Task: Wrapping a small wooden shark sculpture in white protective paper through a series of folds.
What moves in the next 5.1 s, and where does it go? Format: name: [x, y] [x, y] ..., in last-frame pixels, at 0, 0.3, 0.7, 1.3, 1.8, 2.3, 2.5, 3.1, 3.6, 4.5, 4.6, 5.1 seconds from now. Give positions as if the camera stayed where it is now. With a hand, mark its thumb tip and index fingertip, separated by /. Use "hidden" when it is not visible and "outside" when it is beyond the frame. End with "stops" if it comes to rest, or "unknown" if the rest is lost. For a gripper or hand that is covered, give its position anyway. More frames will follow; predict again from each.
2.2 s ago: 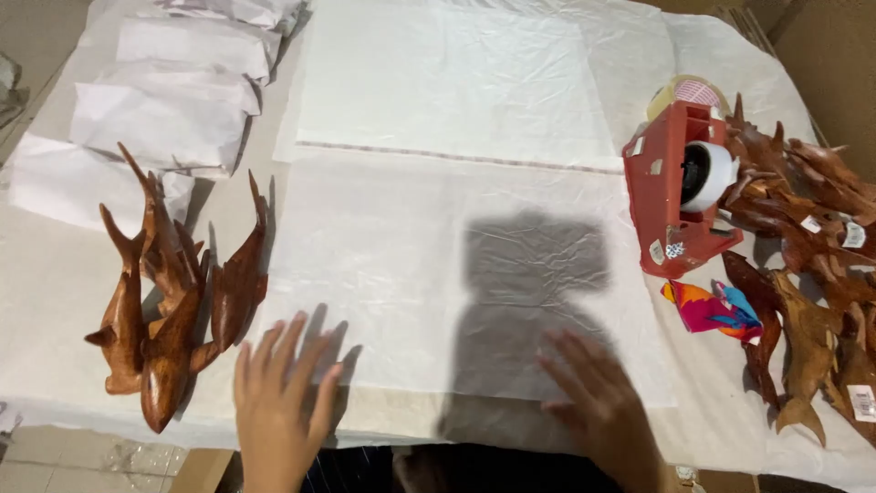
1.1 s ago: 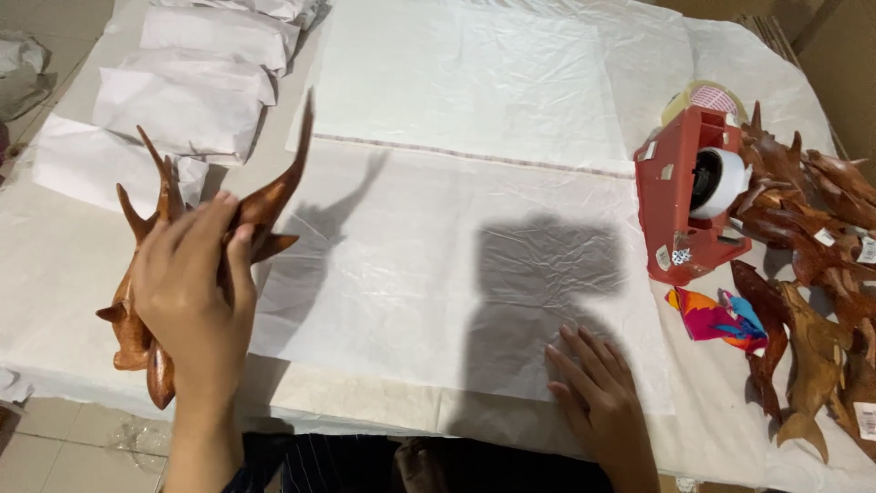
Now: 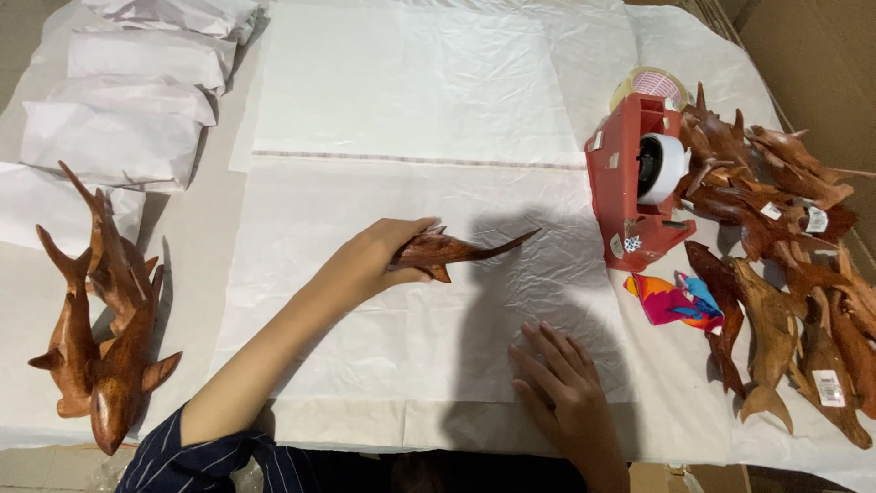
small dark wooden shark sculpture: [441, 251] [435, 252] [431, 251] [409, 270] [409, 270] [409, 270] [409, 270] [409, 270] [409, 270] hidden hidden hidden
white wrapping paper sheet with a printed stripe: [422, 274] [422, 274] [422, 274] [422, 274] [414, 286] [421, 299] [417, 302] [417, 305] [417, 283] [421, 255] stops
left hand: [427, 277]/[437, 223] [412, 266]/[429, 235] [410, 273]/[425, 225] [369, 252]/[374, 211] [369, 453]/[368, 376] [278, 461]/[282, 414] outside/[257, 413] [224, 441]/[242, 429] [204, 382]/[210, 364] [251, 224]/[254, 208] [256, 221]/[262, 206] [336, 226]/[342, 204]
right hand: [517, 381]/[511, 350] [516, 379]/[510, 350] [517, 379]/[512, 347] [518, 379]/[511, 348] [517, 393]/[512, 359] [572, 454]/[569, 412] [600, 452]/[591, 424] [618, 453]/[608, 435] [658, 379]/[649, 366] [617, 259]/[613, 250] [612, 261]/[610, 252] [607, 267]/[612, 257]

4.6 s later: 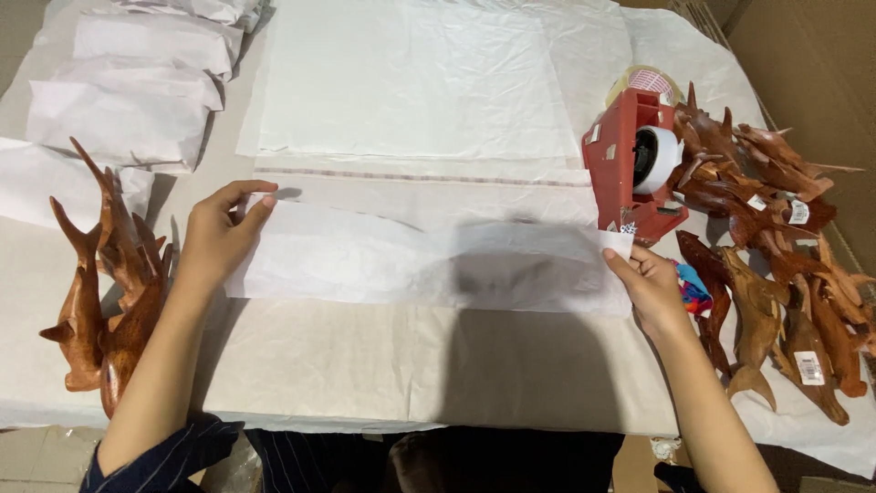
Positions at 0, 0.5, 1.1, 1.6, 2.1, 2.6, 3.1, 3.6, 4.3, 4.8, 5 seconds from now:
left hand: [267, 205]/[272, 191] [347, 211]/[354, 189] [456, 278]/[470, 268] [454, 275]/[469, 256] [440, 276]/[442, 258] [441, 282]/[438, 265] [438, 284]/[431, 268] [439, 281]/[434, 265] stops
right hand: [608, 252]/[606, 244] [603, 260]/[607, 250] [621, 250]/[644, 228] [524, 275]/[523, 258] [532, 281]/[526, 264] [553, 244]/[540, 238] [476, 171]/[469, 152] [475, 165]/[478, 160] [517, 231]/[512, 216] [568, 286]/[565, 267] [586, 280]/[574, 240]

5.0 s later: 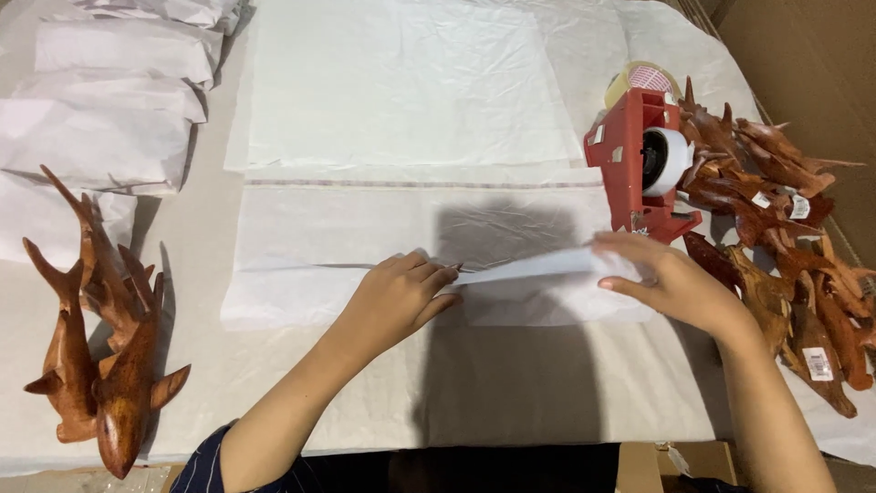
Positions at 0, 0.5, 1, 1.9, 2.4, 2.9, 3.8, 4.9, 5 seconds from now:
white wrapping paper sheet with a printed stripe: [427, 252] [431, 253] [432, 255] [439, 256] [440, 257] stops
left hand: [458, 295]/[450, 274] [458, 296]/[451, 276] [459, 297]/[453, 273] [462, 304]/[449, 284] [461, 304]/[441, 290] [440, 318]/[436, 289] [262, 330]/[247, 334] [292, 319]/[267, 337] [280, 314]/[256, 332]
right hand: [603, 287]/[588, 245] [642, 279]/[643, 248] [646, 281]/[643, 280] [617, 274]/[614, 270] [662, 261]/[668, 252] [467, 296]/[461, 292] [473, 299]/[466, 298] [474, 296]/[468, 286] [474, 295]/[468, 284]

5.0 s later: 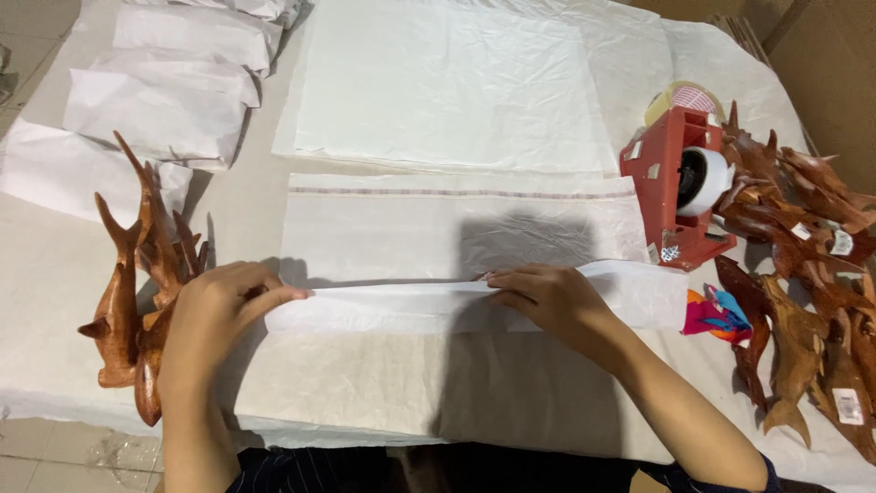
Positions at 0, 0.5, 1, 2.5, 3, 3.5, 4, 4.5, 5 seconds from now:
white wrapping paper sheet with a printed stripe: [469, 257] [470, 257] [469, 259] [457, 254] [450, 267] [437, 261] [475, 288] [487, 295] [467, 301]
left hand: [308, 292]/[284, 306] [281, 327]/[283, 287] [457, 334]/[464, 308] [483, 312]/[485, 289] [481, 315]/[482, 293] [472, 310]/[470, 286] [481, 299]/[491, 289] [330, 237]/[334, 214] [270, 258]/[276, 240]
right hand: [493, 296]/[489, 284] [500, 298]/[489, 282] [499, 298]/[489, 283] [521, 202]/[530, 196] [562, 268]/[561, 269] [555, 297]/[539, 301] [553, 345]/[537, 338] [567, 330]/[550, 323] [599, 311]/[595, 297]

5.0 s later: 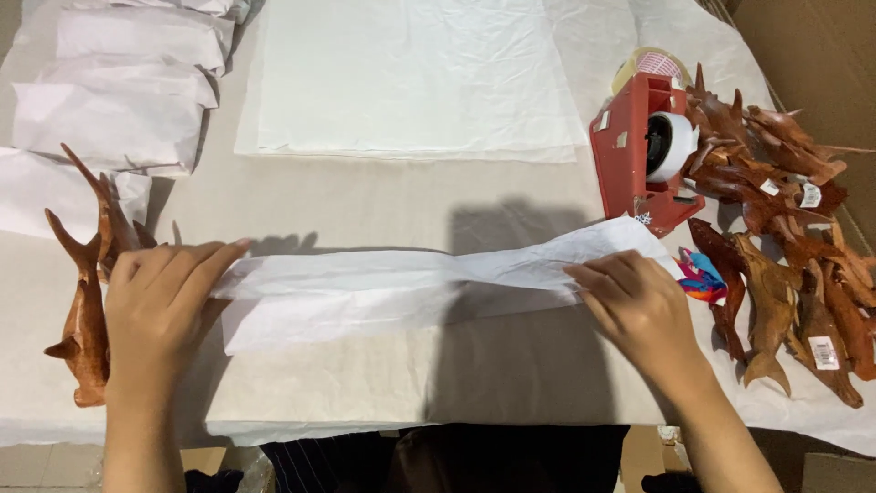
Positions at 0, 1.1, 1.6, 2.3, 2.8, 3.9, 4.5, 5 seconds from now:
white wrapping paper sheet with a printed stripe: [445, 285] [422, 315] [424, 318] [422, 315] [426, 309] [434, 311] [437, 316] [433, 306]
left hand: [238, 261]/[243, 241] [212, 365]/[218, 346] [208, 366]/[231, 357] [328, 390]/[346, 321] [448, 337]/[479, 306] [421, 358]/[442, 345] [487, 394]/[501, 363] [497, 354]/[497, 312]
right hand: [578, 283]/[573, 269] [620, 250]/[605, 230] [649, 245]/[621, 233] [631, 262]/[628, 266] [643, 303]/[622, 283] [496, 336]/[476, 273] [523, 323]/[527, 321] [525, 313]/[506, 298]

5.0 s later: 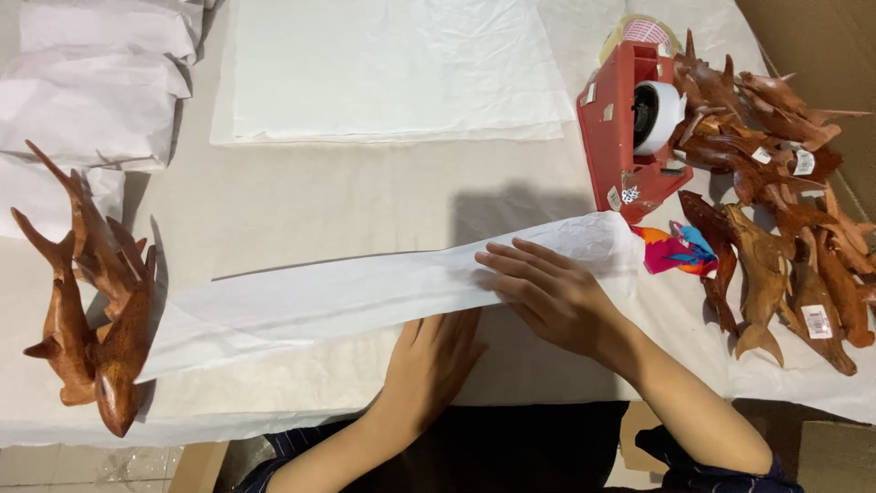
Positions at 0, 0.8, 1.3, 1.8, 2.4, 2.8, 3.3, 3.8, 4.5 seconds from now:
white wrapping paper sheet with a printed stripe: [411, 290] [415, 290] [413, 296] [407, 299] [412, 307] [413, 312] [408, 306] [406, 303] [402, 295]
left hand: [479, 336]/[477, 293] [435, 315]/[430, 303] [368, 334]/[351, 318] [242, 346]/[241, 359] outside/[273, 381] [274, 407]/[265, 382] [438, 300]/[447, 287] [440, 300]/[443, 281] [403, 329]/[411, 318]
right hand: [502, 293]/[482, 279] [494, 319]/[481, 302] [490, 329]/[479, 315] [500, 324]/[484, 310] [581, 272]/[560, 257] [568, 304]/[542, 292] [559, 320]/[542, 311] [525, 331]/[514, 305] [442, 289]/[431, 273]

